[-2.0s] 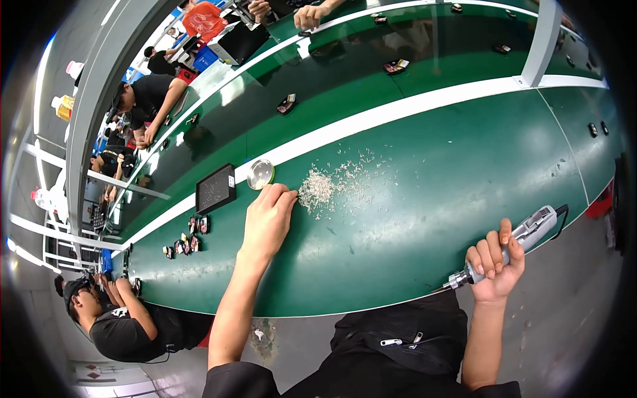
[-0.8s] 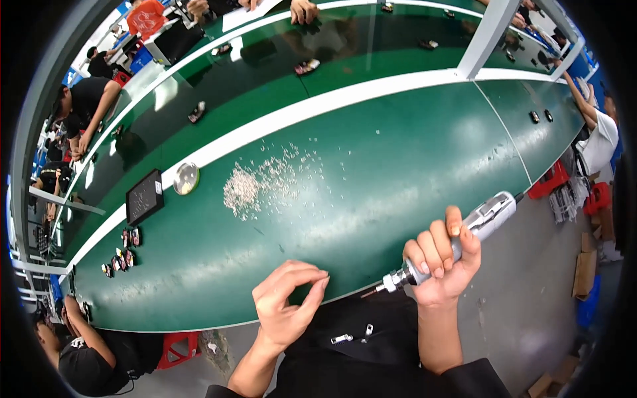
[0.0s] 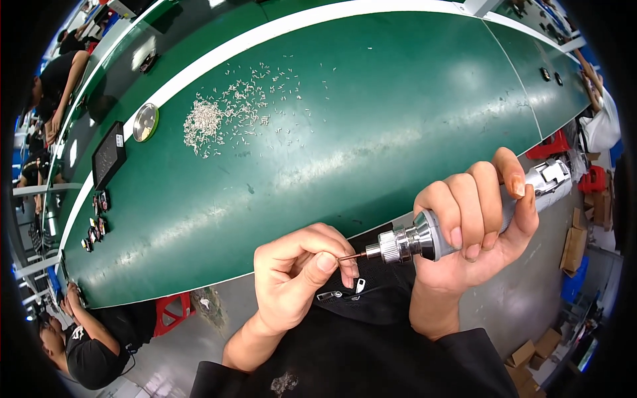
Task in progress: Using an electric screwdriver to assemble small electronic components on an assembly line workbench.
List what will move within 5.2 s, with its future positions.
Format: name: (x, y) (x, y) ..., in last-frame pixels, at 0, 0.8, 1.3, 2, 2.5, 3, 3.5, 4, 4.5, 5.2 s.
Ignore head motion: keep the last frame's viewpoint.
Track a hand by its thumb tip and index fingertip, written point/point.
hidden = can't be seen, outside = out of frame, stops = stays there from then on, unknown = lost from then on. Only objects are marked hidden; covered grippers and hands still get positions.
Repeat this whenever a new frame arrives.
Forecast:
gray electric screwdriver: (476, 216) (459, 194) (430, 181) (437, 183) (437, 223) (426, 225) (498, 183) (463, 160) (463, 148) (463, 159)
small black electronic module: (148, 62) (148, 62) (148, 62) (216, 88) (369, 197) (379, 201) (370, 208) (371, 209) (369, 204) (111, 216)
tiny silver screw: (338, 259) (335, 231) (328, 234) (330, 242) (347, 228) (365, 212) (386, 194) hidden hidden hidden
left hand: (331, 257)/(346, 255) (333, 227)/(336, 203) (127, 90)/(115, 88) (201, 115)/(212, 75) (333, 218)/(358, 185) (347, 217)/(365, 193) (336, 232)/(354, 201) (338, 235)/(354, 201) (345, 229)/(353, 200) (156, 192)/(135, 168)
right hand: (533, 185)/(517, 191) (502, 167)/(493, 169) (441, 164)/(431, 170) (435, 184)/(425, 190) (429, 229)/(421, 233) (403, 221)/(396, 222) (506, 172)/(494, 166) (487, 137)/(462, 147) (422, 165)/(425, 163) (476, 150)/(466, 155)

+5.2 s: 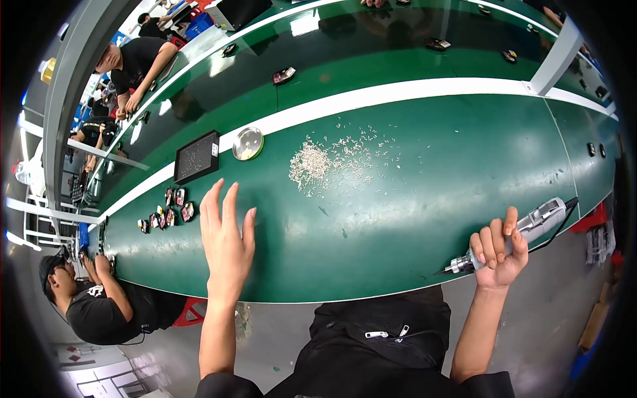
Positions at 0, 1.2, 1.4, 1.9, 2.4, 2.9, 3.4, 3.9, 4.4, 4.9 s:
gray electric screwdriver: (510, 239) (513, 234) (511, 256) (499, 277) (498, 275) (498, 267) (492, 256) (491, 258) (495, 254) (484, 283)
small black electronic module: (285, 76) (285, 76) (285, 76) (285, 76) (285, 76) (285, 76) (285, 76) (227, 99) (389, 235) (417, 265)
tiny silver screw: hidden hidden hidden (408, 300) (410, 296) (415, 288) (408, 282) (407, 289) hidden hidden
left hand: (249, 210)/(237, 184) (346, 228)/(348, 228) (390, 270)/(392, 264) (399, 291)/(404, 295) (405, 289)/(410, 295) (412, 286)/(410, 287) (227, 149)/(230, 147) (228, 103)/(220, 92) (370, 243)/(395, 209) (401, 277)/(420, 256)
right hand: (520, 233)/(513, 236) (517, 225)/(509, 228) (525, 239)/(519, 241) (537, 256)/(526, 257) (537, 254)/(525, 254) (525, 251)/(516, 253) (506, 239)/(499, 243) (503, 246)/(493, 250) (497, 251)/(491, 254) (475, 279)/(470, 282)

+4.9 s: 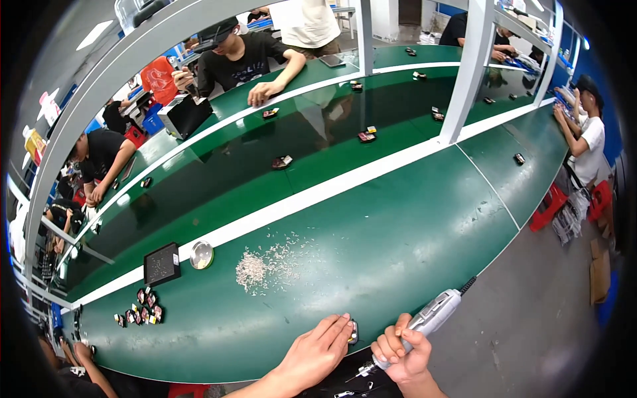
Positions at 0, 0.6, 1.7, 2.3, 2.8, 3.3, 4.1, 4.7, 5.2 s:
gray electric screwdriver: (415, 330) (400, 332) (404, 297) (394, 300) (428, 291) (424, 292) (430, 293) (425, 306) (426, 318)
small black electronic module: (352, 331) (357, 328) (361, 335) (359, 334) (282, 334) (167, 298) stops
tiny silver screw: hidden hidden hidden hidden hidden hidden hidden (341, 346) (353, 353)
left hand: (343, 343)/(353, 324) (345, 341)/(351, 324) (343, 351)/(352, 330) (342, 351)/(350, 330) (273, 347)/(272, 326) (232, 272)/(231, 262) (235, 271)/(233, 269) (336, 347)/(334, 345) (347, 350)/(357, 355)
right hand: (406, 330)/(401, 333) (380, 334)/(376, 337) (418, 280)/(403, 290) (367, 320)/(375, 312) (433, 292)/(429, 291) (428, 281)/(423, 286) (435, 279)/(430, 284) (446, 283)/(437, 287) (457, 295)/(445, 299)

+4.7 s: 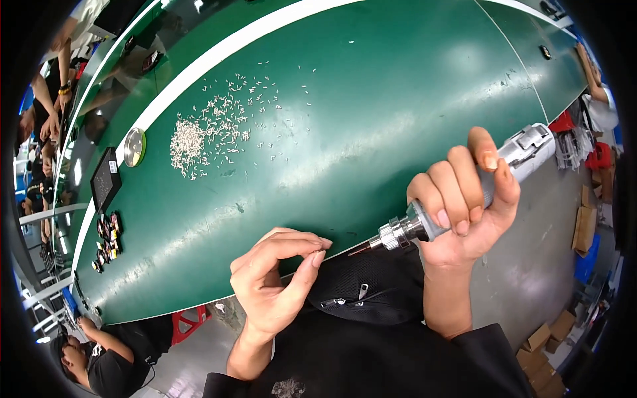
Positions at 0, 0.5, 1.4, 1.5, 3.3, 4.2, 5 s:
gray electric screwdriver: (468, 194) (476, 220) (445, 184) (442, 184) (408, 238) (433, 172) (416, 187)
small black electronic module: (151, 61) (151, 61) (151, 61) (151, 61) (346, 220) (344, 226) (337, 235)
tiny silver screw: (323, 250) (344, 268) (336, 241) (333, 242) hidden (335, 209) hidden
left hand: (316, 251)/(313, 248) (333, 266)/(351, 271) (142, 99)/(131, 97) (140, 95)/(126, 93) (332, 238)/(339, 215) (324, 251)/(336, 221) (320, 255)/(335, 222)
right hand: (502, 158)/(495, 163) (532, 189)/(517, 192) (457, 157)/(449, 164) (455, 159)/(446, 165) (383, 238)/(379, 241) (479, 136)/(444, 159) (380, 240)/(390, 219)

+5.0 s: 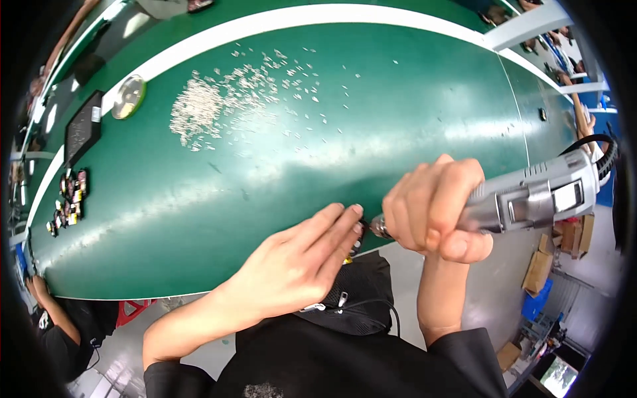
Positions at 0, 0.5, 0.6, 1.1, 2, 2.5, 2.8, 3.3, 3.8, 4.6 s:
gray electric screwdriver: (483, 209) (472, 200) (469, 197) (475, 203) (489, 210) (469, 258) (475, 258) (469, 243) (446, 228) (453, 231)
small black electronic module: (356, 239) (113, 200) (90, 194) stops
small black electronic module with yellow tab: (199, 4) (199, 4) (199, 4) (199, 4) (199, 4) (199, 4) (199, 4) (199, 4) (199, 4) (338, 196)
tiny silver screw: hidden hidden hidden hidden hidden (327, 285) (339, 284) (346, 269) (338, 260) (350, 269)
left hand: (328, 256)/(353, 226) (140, 184)/(120, 150) (154, 147)/(146, 118) (178, 95)/(182, 86) (251, 227)/(248, 234) (320, 281)/(329, 281) (333, 281)/(342, 283) (334, 259)/(333, 245) (128, 57)/(115, 48) (286, 214)/(314, 171)
right hand: (450, 247)/(449, 230) (486, 186)/(474, 193) (482, 183)/(471, 189) (483, 192)/(473, 198) (497, 199)/(484, 207) (525, 236)/(507, 245) (525, 242)/(506, 249) (509, 225)/(493, 234) (461, 210)/(447, 218) (461, 220)/(450, 227)

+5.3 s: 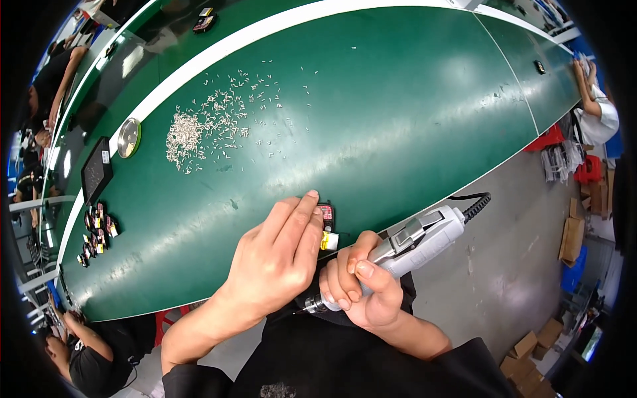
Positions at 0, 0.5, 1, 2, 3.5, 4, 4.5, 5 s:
gray electric screwdriver: (393, 257) (392, 247) (432, 188) (421, 207) (453, 182) (453, 184) (446, 195) (454, 252)
small black electronic module with yellow tab: (326, 221) (334, 229) (337, 235) (338, 235) (111, 203) stops
tiny silver screw: hidden hidden hidden hidden hidden hidden (263, 232) (306, 280)
left hand: (306, 236)/(312, 212) (311, 245)/(318, 222) (309, 254)/(317, 226) (312, 252)/(320, 226) (165, 133)/(169, 123) (165, 170)/(164, 176) (255, 234)/(258, 226) (297, 277)/(311, 273)
right hand: (363, 263)/(358, 267) (373, 257)/(369, 258) (472, 154)/(441, 172) (357, 233)/(365, 217) (470, 174)/(457, 180) (467, 170)/(455, 177) (465, 167)/(455, 177) (516, 216)/(492, 234)

